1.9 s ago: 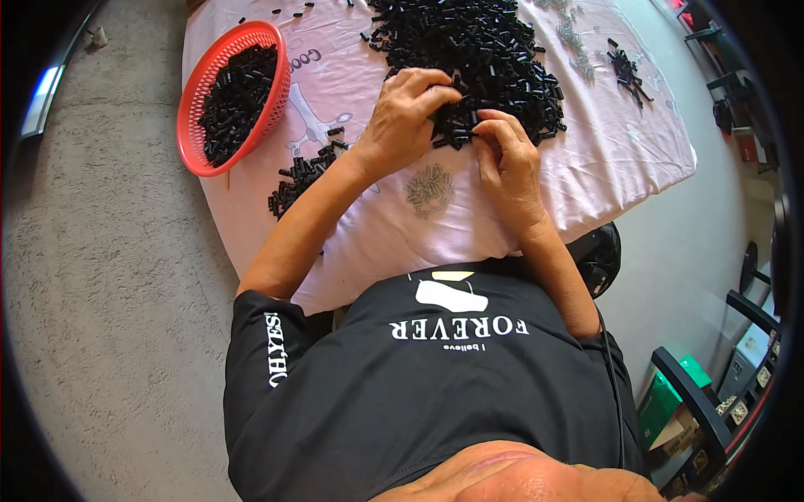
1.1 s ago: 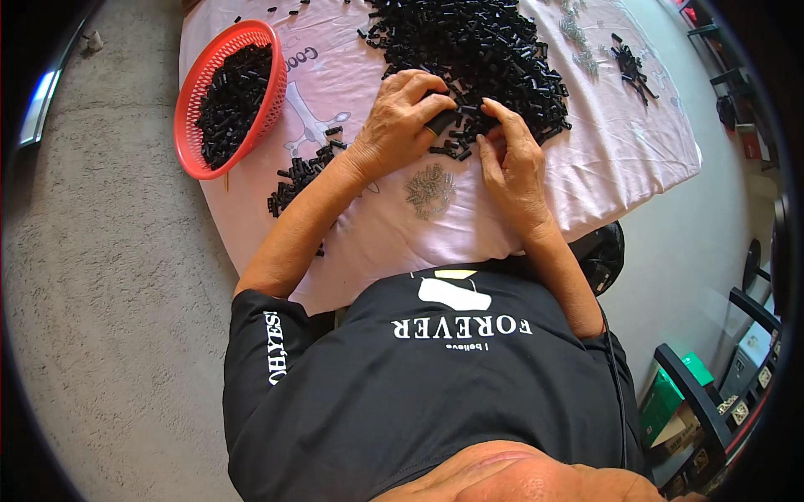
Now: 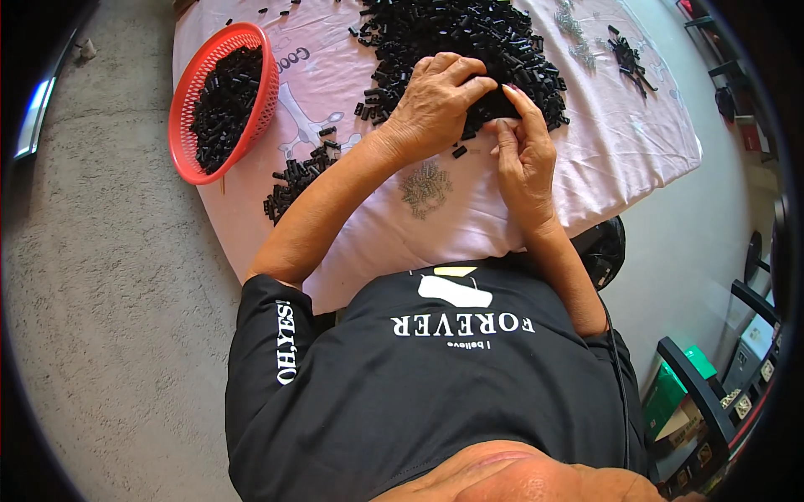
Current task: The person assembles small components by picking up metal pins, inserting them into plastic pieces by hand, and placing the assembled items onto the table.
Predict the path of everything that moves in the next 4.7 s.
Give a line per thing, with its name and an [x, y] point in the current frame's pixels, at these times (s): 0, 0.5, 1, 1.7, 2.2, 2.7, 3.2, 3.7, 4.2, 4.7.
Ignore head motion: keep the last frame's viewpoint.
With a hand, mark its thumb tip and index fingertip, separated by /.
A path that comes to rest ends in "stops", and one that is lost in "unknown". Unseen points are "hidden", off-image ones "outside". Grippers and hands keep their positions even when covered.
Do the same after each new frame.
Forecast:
left hand: [456, 103]/[492, 83] [416, 111]/[440, 85] [406, 129]/[409, 89] [413, 117]/[441, 95] [407, 109]/[432, 88] [414, 108]/[441, 87] [384, 149]/[391, 137] [417, 152]/[439, 135] [426, 137]/[440, 124] [426, 137]/[444, 124]
right hand: [501, 126]/[505, 90] [500, 124]/[498, 95] [473, 143]/[479, 124] [485, 133]/[490, 113] [484, 133]/[477, 100] [479, 135]/[467, 121] [486, 133]/[479, 124] [477, 149]/[468, 136] [488, 149]/[489, 138] [485, 150]/[487, 143]

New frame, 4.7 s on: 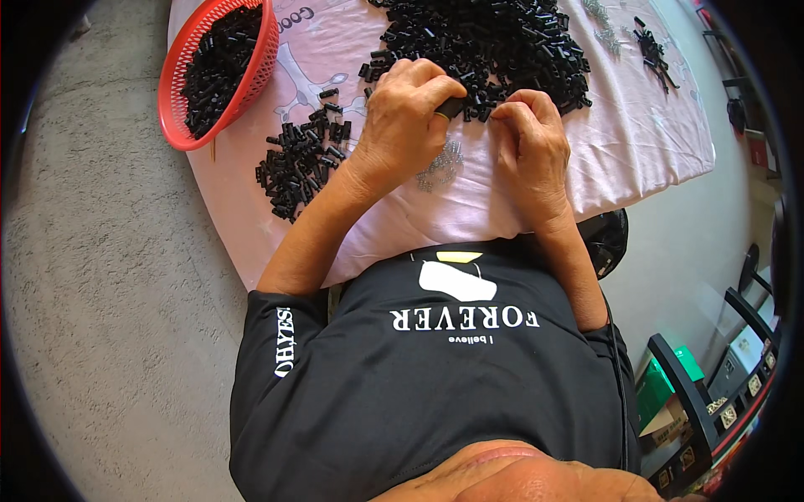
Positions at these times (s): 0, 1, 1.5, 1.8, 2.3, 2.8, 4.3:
small black plastic sleeve: hidden [479, 95] [490, 113] [518, 99] [514, 102] [522, 102] [515, 97]
left hand: [437, 104]/[458, 92] [444, 108]/[468, 87] [458, 117]/[477, 91] [442, 106]/[467, 94] [460, 101]/[481, 90] [462, 125]/[487, 116] [452, 91]/[470, 79]
right hand: [500, 123]/[503, 117] [493, 125]/[497, 96] [495, 119]/[498, 104] [523, 104]/[523, 93] [519, 104]/[513, 93] [529, 100]/[517, 94] [526, 102]/[514, 87]

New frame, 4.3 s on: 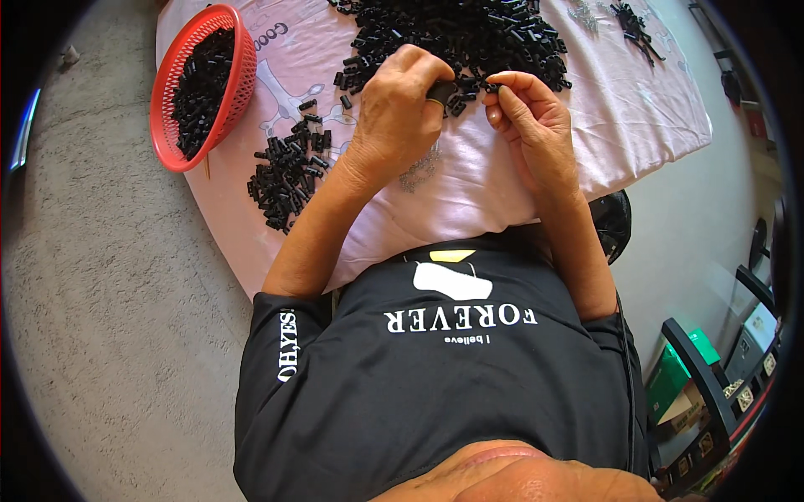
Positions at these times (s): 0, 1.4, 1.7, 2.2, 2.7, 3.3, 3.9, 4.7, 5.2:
small black plastic sleeve: [491, 88] [481, 98] [482, 104] [482, 110] [484, 113] [484, 124] [470, 118] hidden hidden
left hand: [428, 89]/[444, 75] [458, 113]/[465, 103] [456, 116]/[467, 109] [450, 122]/[468, 116] [462, 127]/[483, 99] [452, 137]/[492, 107] [443, 131]/[465, 104] [317, 125]/[322, 98] [340, 112]/[346, 93]
right hand: [502, 91]/[489, 78] [492, 99]/[476, 90] [493, 101]/[478, 93] [490, 105]/[475, 99] [490, 107]/[476, 78] [489, 116]/[480, 99] [493, 111]/[470, 92] [473, 92]/[460, 85] [471, 95]/[460, 88]

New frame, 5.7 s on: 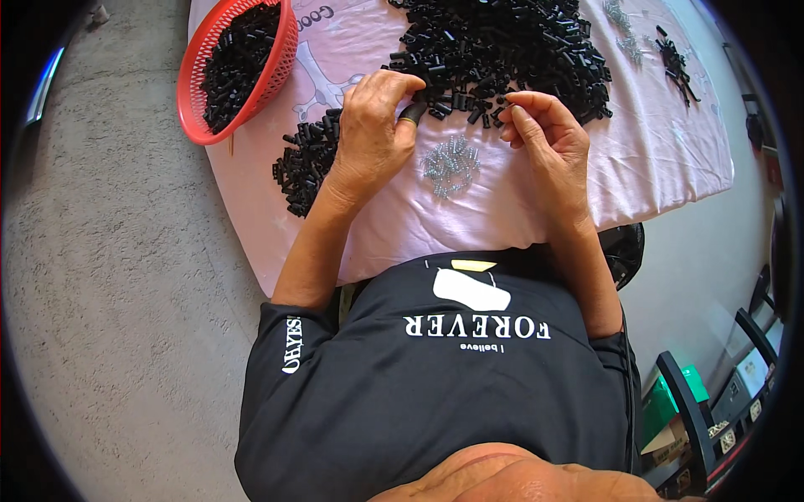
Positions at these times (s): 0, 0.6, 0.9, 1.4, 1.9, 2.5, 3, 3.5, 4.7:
small black plastic sleeve: hidden hidden [453, 80] [500, 110] [553, 93] [542, 95] [531, 96] [513, 107] [523, 109]
left hand: [403, 111]/[418, 86] [419, 86]/[431, 65] [434, 94]/[445, 76] [473, 119]/[484, 105] [455, 117]/[475, 101] [478, 111]/[485, 98] [471, 116]/[480, 104] [476, 122]/[490, 108] [456, 116]/[473, 107]
right hand: [516, 110]/[506, 97] [501, 117]/[490, 101] [501, 118]/[498, 105] [511, 113]/[507, 105] [555, 100]/[553, 87] [546, 100]/[543, 89] [539, 102]/[530, 86] [524, 107]/[511, 96] [534, 103]/[510, 95]

